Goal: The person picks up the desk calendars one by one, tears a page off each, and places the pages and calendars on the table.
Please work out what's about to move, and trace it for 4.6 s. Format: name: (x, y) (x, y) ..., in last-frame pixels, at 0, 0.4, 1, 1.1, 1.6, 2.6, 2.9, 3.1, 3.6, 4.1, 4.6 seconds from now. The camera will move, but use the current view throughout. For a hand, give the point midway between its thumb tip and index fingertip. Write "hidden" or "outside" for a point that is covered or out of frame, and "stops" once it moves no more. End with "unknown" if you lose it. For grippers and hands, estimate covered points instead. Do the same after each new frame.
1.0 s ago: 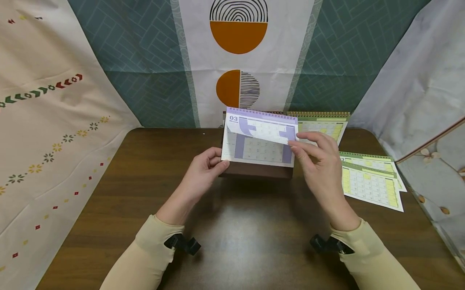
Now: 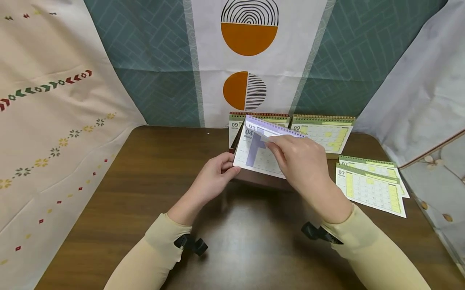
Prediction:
purple desk calendar: (263, 155) (268, 160) (267, 162) (268, 164) (269, 164) (267, 163) (267, 163) (267, 163) (268, 165) stops
purple March calendar page: (270, 131) (274, 128) (270, 130) (274, 130) (295, 133) (311, 129) (313, 129) (315, 129) (329, 129) (344, 127) (352, 130)
right hand: (269, 143) (287, 134) (287, 139) (290, 136) (307, 120) (326, 106) (328, 104) (330, 105) (344, 108) (364, 108) (376, 111)

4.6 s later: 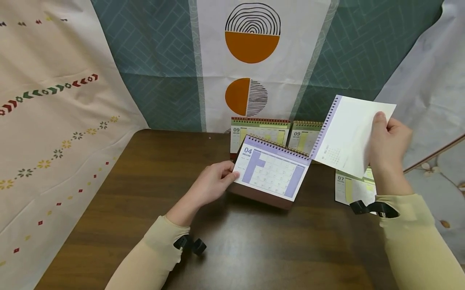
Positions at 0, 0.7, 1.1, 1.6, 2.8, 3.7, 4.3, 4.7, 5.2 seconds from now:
purple desk calendar: (271, 171) (274, 171) (277, 170) (279, 172) (258, 168) (253, 169) (251, 169) (249, 170) (248, 170)
purple March calendar page: (351, 135) (353, 136) (355, 136) (358, 139) (397, 147) (371, 174) (361, 185) (367, 191) (374, 210)
left hand: (237, 176) (240, 178) (245, 179) (246, 180) (224, 175) (220, 175) (218, 176) (216, 176) (214, 176)
right hand: (373, 117) (373, 118) (375, 119) (379, 123) (426, 137) (374, 165) (346, 195) (339, 204) (321, 177)

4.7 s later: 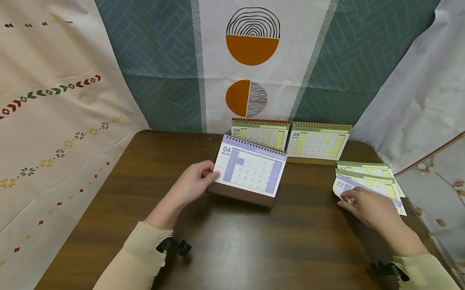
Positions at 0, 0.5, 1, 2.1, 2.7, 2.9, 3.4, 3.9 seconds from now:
purple desk calendar: (249, 169) (248, 170) (245, 172) (220, 173) (207, 168) (203, 165) (198, 157) (196, 149)
purple March calendar page: (365, 190) (371, 207) stops
left hand: (216, 176) (215, 176) (213, 178) (189, 185) (173, 180) (170, 178) (168, 170) (169, 159)
right hand: (338, 204) (321, 176) (281, 173) (249, 174) (235, 167) (231, 164) (224, 157) (221, 152)

